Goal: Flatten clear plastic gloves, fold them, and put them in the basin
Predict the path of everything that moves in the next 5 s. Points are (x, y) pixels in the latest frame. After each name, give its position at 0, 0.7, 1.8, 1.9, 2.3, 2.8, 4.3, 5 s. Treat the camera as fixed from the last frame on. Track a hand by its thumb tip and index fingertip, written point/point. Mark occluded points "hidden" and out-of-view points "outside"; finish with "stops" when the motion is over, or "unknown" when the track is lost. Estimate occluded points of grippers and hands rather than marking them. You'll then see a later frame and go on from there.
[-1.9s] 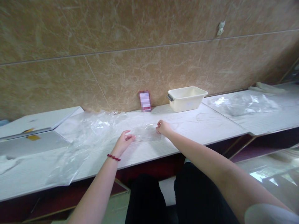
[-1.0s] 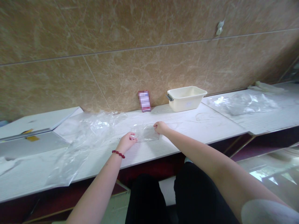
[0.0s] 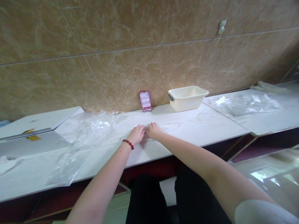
clear plastic glove: (145, 133) (144, 133) (152, 133) (151, 133) (151, 134) (151, 131) (146, 126) (146, 127)
left hand: (143, 131)/(145, 127) (143, 133)/(141, 127) (148, 134)/(146, 126) (148, 134)/(146, 126) (148, 134)/(146, 126) (153, 140)/(154, 132) (141, 121)/(145, 117) (141, 121)/(145, 117)

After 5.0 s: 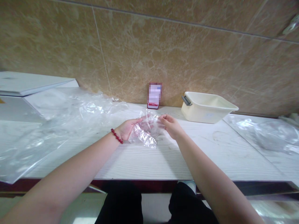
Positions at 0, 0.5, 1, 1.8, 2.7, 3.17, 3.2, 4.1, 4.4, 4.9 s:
clear plastic glove: (148, 129) (148, 128) (150, 127) (151, 126) (151, 120) (149, 120) (149, 120) (151, 121) (150, 121) (151, 129)
left hand: (143, 120)/(150, 115) (141, 118)/(148, 113) (143, 123)/(149, 116) (139, 115)/(145, 113) (142, 118)/(143, 114) (141, 118)/(142, 112) (141, 118)/(142, 112) (143, 121)/(145, 114) (143, 124)/(145, 115) (143, 131)/(148, 121)
right hand: (160, 118)/(161, 118) (160, 118)/(158, 119) (157, 123)/(156, 122) (160, 121)/(163, 121) (154, 126)/(155, 125) (154, 127)/(154, 126) (154, 127)/(154, 126) (158, 121)/(161, 123) (160, 120)/(164, 118) (159, 123)/(162, 123)

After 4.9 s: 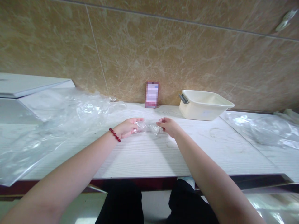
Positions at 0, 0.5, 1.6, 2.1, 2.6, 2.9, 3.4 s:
clear plastic glove: (149, 128) (146, 129) (151, 124) (152, 120) (150, 125) (150, 125) (150, 122)
left hand: (141, 130)/(145, 120) (144, 133)/(151, 123) (149, 136)/(162, 129) (146, 122)/(147, 112) (146, 122)/(147, 111) (146, 123)/(147, 113) (144, 119)/(139, 106)
right hand: (157, 121)/(160, 121) (143, 131)/(145, 122) (155, 119)/(153, 121) (156, 119)/(152, 112) (153, 121)/(149, 116) (153, 118)/(150, 120) (153, 120)/(153, 123)

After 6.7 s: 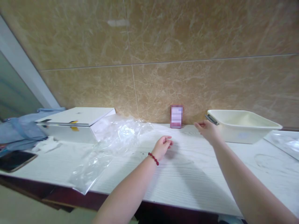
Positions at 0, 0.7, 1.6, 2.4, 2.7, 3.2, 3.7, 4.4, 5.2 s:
clear plastic glove: hidden (139, 128) (148, 126) (165, 131) (164, 127) (167, 142) (166, 139) (178, 143) (184, 127)
left hand: (171, 140)/(172, 138) (132, 134)/(131, 127) (146, 128)/(144, 124) (155, 129)/(155, 130) (150, 127)/(150, 127) (152, 127)/(153, 130) (150, 130)/(153, 130) (169, 137)/(169, 134) (170, 128)/(170, 127)
right hand: (192, 126)/(194, 128) (188, 135)/(189, 137) (181, 137)/(180, 136) (179, 140)/(177, 140) (181, 138)/(180, 138) (183, 134)/(182, 128) (184, 140)/(179, 131) (184, 134)/(185, 138) (196, 131)/(192, 130)

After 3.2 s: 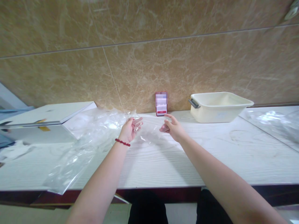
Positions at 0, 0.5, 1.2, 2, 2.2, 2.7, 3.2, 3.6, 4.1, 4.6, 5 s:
clear plastic glove: (149, 130) (149, 127) (159, 129) (165, 112) (168, 123) (168, 140) (166, 142) (166, 143) stops
left hand: (134, 117)/(135, 119) (132, 121)/(136, 120) (151, 125)/(150, 121) (151, 115)/(151, 114) (154, 132)/(156, 132) (164, 164)/(165, 158) (194, 193)/(189, 160) (192, 198)/(184, 162) (191, 202)/(184, 162) unknown
right hand: (165, 120)/(164, 114) (166, 125)/(160, 117) (165, 119)/(166, 124) (176, 115)/(173, 114) (180, 132)/(175, 132) (191, 153)/(182, 151) (174, 144)/(165, 140) (168, 149)/(159, 144) (167, 149)/(160, 137) (168, 139)/(161, 129) (167, 135)/(161, 125)

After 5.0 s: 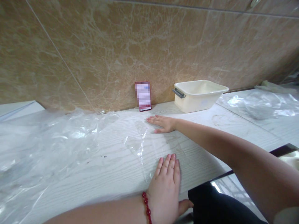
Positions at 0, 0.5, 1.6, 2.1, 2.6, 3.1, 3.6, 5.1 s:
left hand: (196, 208)/(180, 162) (194, 207)/(181, 162) (179, 168)/(187, 158) (160, 152)/(159, 135) (150, 141)/(148, 126) (141, 127)/(139, 117) (128, 139)/(121, 137) (141, 132)/(140, 132)
right hand: (155, 133)/(147, 121) (153, 124)/(147, 114) (157, 145)/(152, 137) (159, 148)/(154, 137) (158, 148)/(153, 136) (159, 148)/(153, 136) (158, 148)/(153, 136) (146, 139)/(139, 127)

